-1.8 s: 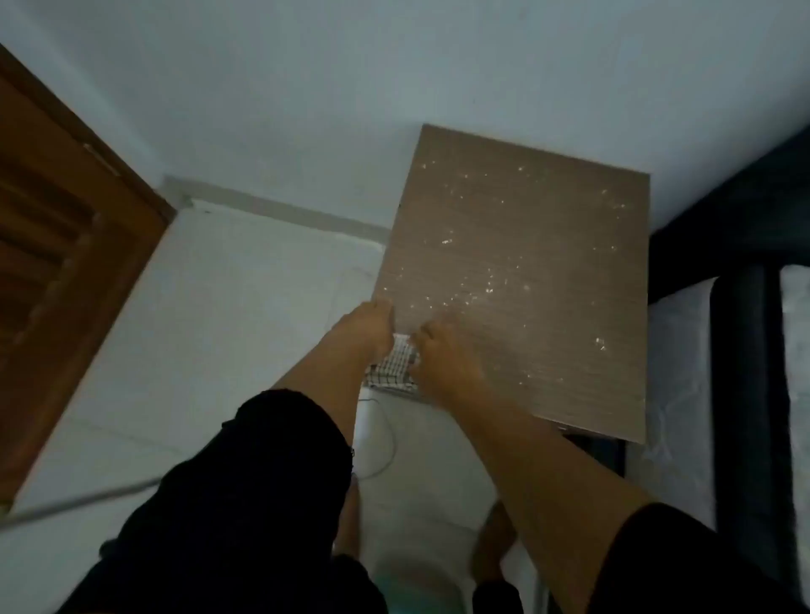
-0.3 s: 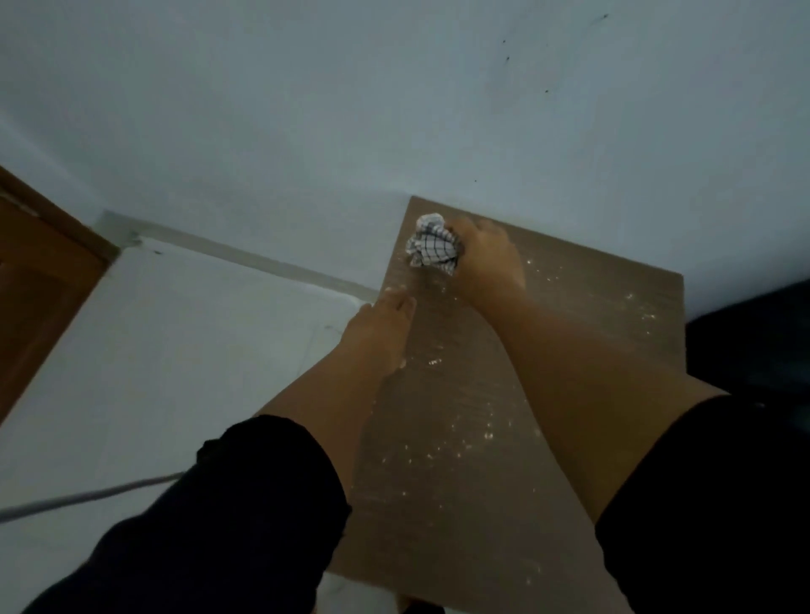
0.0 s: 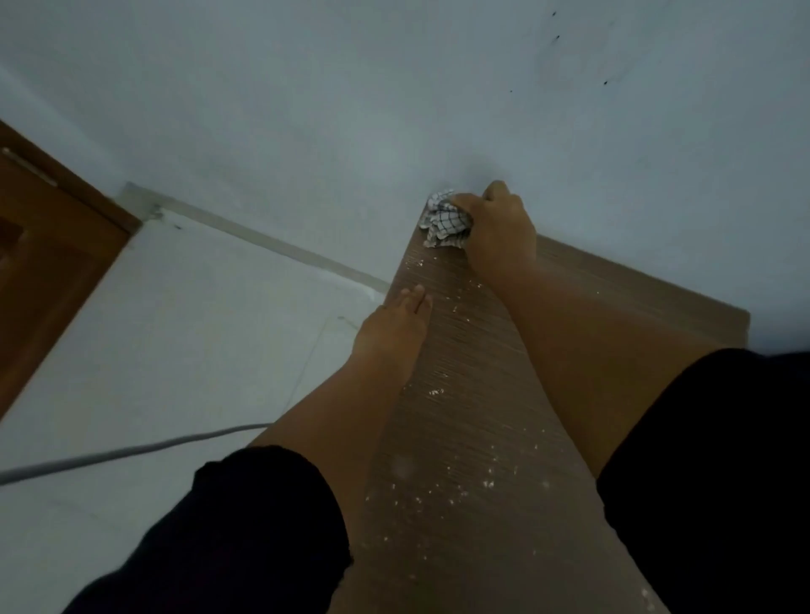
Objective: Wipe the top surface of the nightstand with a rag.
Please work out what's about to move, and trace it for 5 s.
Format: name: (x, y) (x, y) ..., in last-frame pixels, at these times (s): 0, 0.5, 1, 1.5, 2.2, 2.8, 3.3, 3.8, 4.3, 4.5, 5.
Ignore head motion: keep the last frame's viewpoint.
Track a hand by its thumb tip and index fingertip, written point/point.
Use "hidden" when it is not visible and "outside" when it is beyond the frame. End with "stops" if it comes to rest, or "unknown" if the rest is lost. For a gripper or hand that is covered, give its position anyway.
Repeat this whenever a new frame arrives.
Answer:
white checkered rag: (445, 220) (433, 220) (397, 309) (416, 383) (471, 237) (457, 331) (450, 414) (554, 267) (538, 279) (525, 329) (515, 432)
left hand: (396, 357)/(427, 283) (396, 359)/(427, 281) (411, 401)/(350, 326) (413, 456)/(354, 360) (446, 396)/(401, 319) (452, 412)/(399, 329) (455, 476)/(400, 374) (506, 450)/(480, 336) (503, 446)/(478, 335) (507, 447)/(473, 339) (519, 486)/(467, 369)
right hand: (469, 219)/(459, 192) (430, 242)/(449, 199) (404, 312)/(385, 288) (436, 379)/(427, 357) (494, 234)/(481, 210) (469, 331)/(451, 304) (460, 410)/(453, 384) (574, 263)/(574, 250) (565, 282)/(568, 263) (554, 324)/(542, 304) (536, 425)/(512, 403)

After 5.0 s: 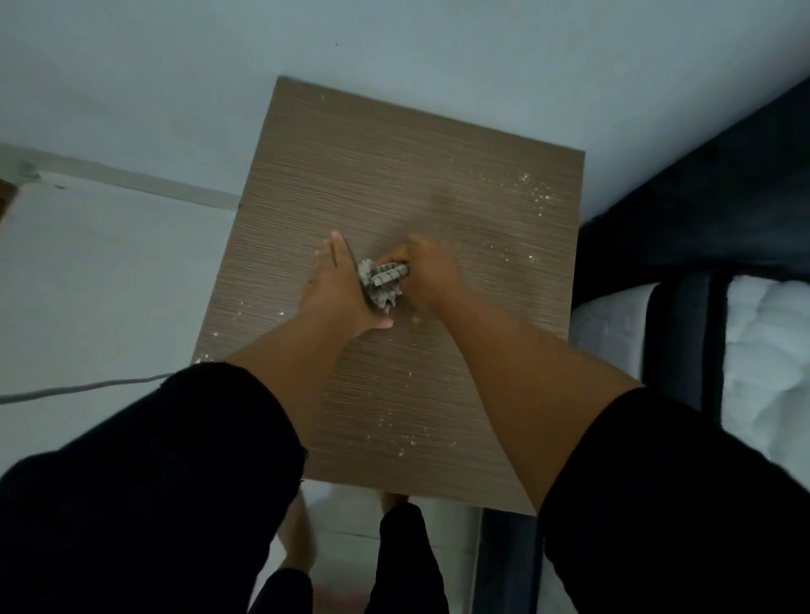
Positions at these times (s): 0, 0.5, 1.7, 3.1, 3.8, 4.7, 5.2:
white checkered rag: (383, 281) (454, 143) (430, 297) (472, 283) (539, 171) (524, 274) (512, 292)
left hand: (390, 323)/(331, 231) (419, 299)/(397, 206) (422, 340)/(391, 235) (453, 304)/(435, 218) (491, 313)/(495, 218) (490, 312)/(485, 235) (433, 292)/(431, 251)
right hand: (399, 269)/(378, 257) (458, 139)/(464, 125) (431, 281)/(426, 279) (480, 285)/(471, 255) (561, 161)/(559, 154) (532, 272)/(527, 259) (531, 297)/(513, 270)

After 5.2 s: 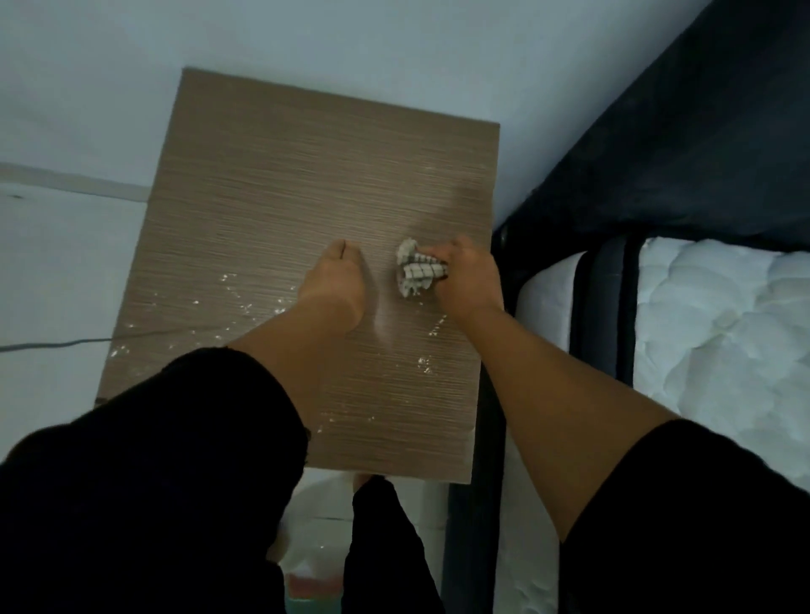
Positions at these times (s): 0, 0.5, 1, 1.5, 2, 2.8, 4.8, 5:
white checkered rag: (419, 268) (248, 216) (158, 260) (100, 392) (118, 470) (184, 266) (247, 342) (242, 421)
left hand: (342, 273)/(341, 233) (161, 283)/(138, 275) (31, 278)/(109, 305) outside/(91, 378) (71, 387)/(83, 398) (126, 362)/(125, 346) unknown
right hand: (436, 272)/(419, 246) (252, 235)/(267, 208) (177, 263)/(176, 246) (114, 389)/(94, 365) (122, 466)/(111, 450) (191, 265)/(208, 239) (265, 343)/(249, 321) (260, 425)/(231, 399)

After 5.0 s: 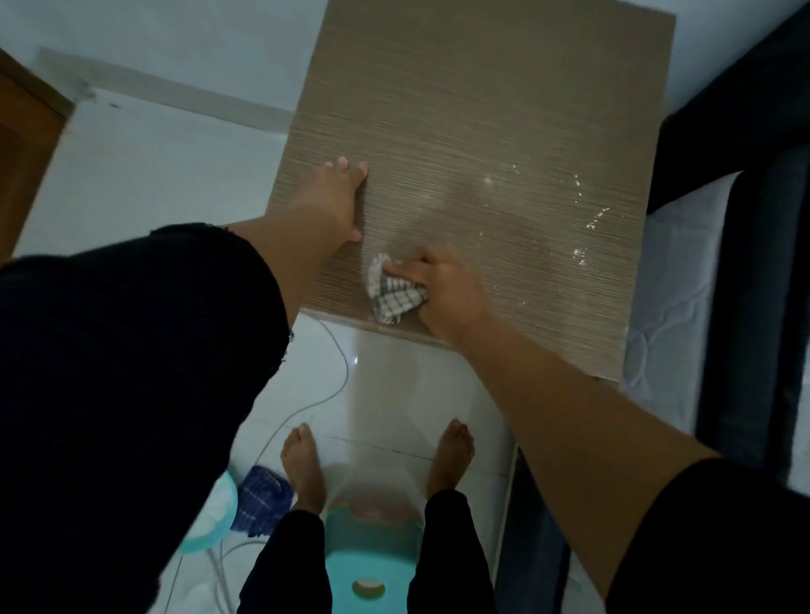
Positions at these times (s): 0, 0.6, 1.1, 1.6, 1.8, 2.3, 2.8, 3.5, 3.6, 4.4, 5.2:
white checkered rag: (395, 290) (473, 238) (510, 133) (469, 271) (461, 334) (528, 277) (589, 149) (525, 308) (521, 346) (626, 198) (580, 293)
left hand: (353, 239)/(358, 157) (414, 255)/(419, 167) (416, 255)/(423, 163) (413, 254)/(420, 162) (417, 253)/(418, 174) (478, 261)/(476, 179) (490, 254)/(500, 160) (487, 250)/(489, 174) (495, 240)/(494, 188) (533, 272)/(540, 181) (527, 269)/(536, 180)
right hand: (413, 296)/(385, 267) (489, 233)/(482, 200) (529, 128)/(523, 126) (476, 269)/(480, 257) (469, 352)/(456, 330) (545, 275)/(534, 249) (596, 154)/(618, 150) (530, 302)/(535, 296) (523, 365)/(517, 343) (638, 200)/(633, 182) (600, 297)/(585, 275)

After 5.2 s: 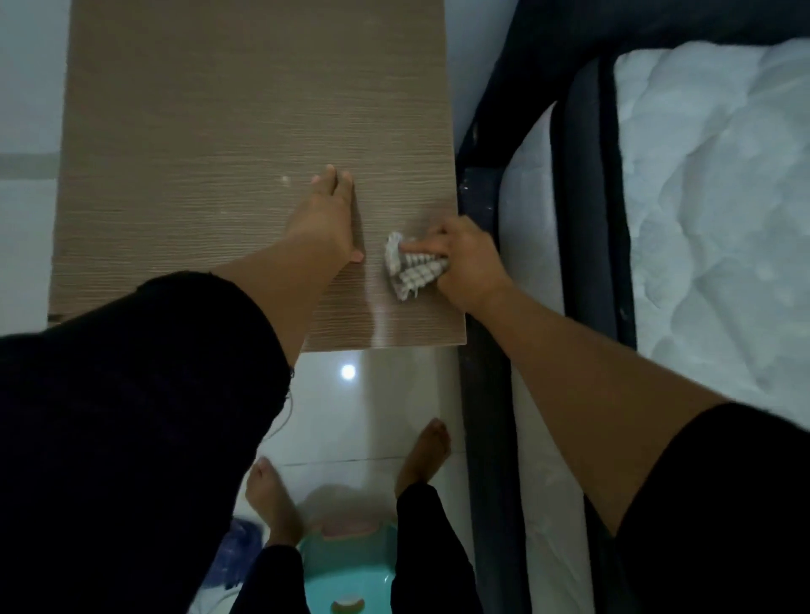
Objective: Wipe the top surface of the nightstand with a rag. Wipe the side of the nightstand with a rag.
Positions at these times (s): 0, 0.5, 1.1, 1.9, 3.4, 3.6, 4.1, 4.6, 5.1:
white checkered rag: (413, 267) (425, 370) (519, 216) (495, 257) (139, 382) (95, 390) (155, 387) (148, 397) (261, 377)
brown wooden top drawer: hidden hidden (348, 330) (348, 330) (348, 330) (348, 330) (348, 330) (318, 341) (303, 335)
left hand: (355, 257)/(337, 165) (347, 270)/(331, 228) (441, 224)/(422, 180) (419, 240)/(396, 199) (3, 360)/(73, 328) outside/(74, 346) (85, 384)/(116, 356) (98, 387)/(121, 363) (217, 390)/(217, 354)
right hand: (432, 266)/(412, 248) (455, 375)/(420, 345) (504, 235)/(512, 206) (470, 284)/(475, 251) (177, 388)/(125, 364) (123, 394)/(78, 372) (176, 389)/(144, 368) (158, 399)/(120, 383) (272, 379)/(248, 361)

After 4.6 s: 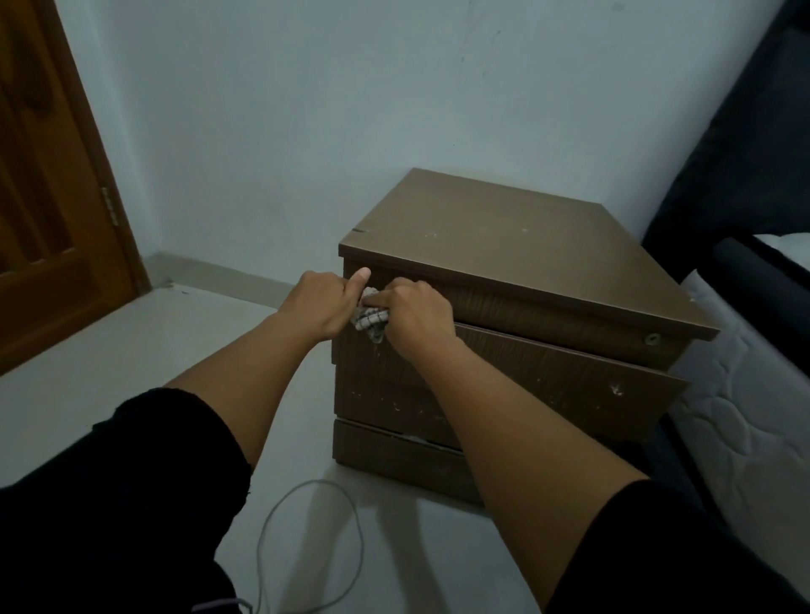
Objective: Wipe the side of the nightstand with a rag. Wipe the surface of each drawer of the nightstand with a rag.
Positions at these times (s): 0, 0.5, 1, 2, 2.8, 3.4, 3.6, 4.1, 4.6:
white checkered rag: (371, 315) (477, 337) (656, 381) (590, 376) (360, 298) (353, 335) (350, 351) (354, 374) (401, 365)
brown wooden top drawer: (500, 373) (484, 368) (484, 368) (484, 366) (479, 359) stops
left hand: (367, 266)/(351, 296) (450, 315)/(440, 310) (523, 342)/(512, 326) (464, 345)/(460, 330) (315, 325)/(324, 339) (302, 322)/(342, 343) (303, 321)/(348, 340) (330, 326)/(334, 307) (376, 339)/(372, 299)
right hand: (382, 316)/(362, 290) (495, 335)/(474, 315) (670, 393)/(652, 365) (611, 390)/(594, 362) (388, 301)/(379, 286) (362, 341)/(355, 330) (357, 354)/(354, 350) (368, 378)/(360, 368) (411, 366)/(409, 360)

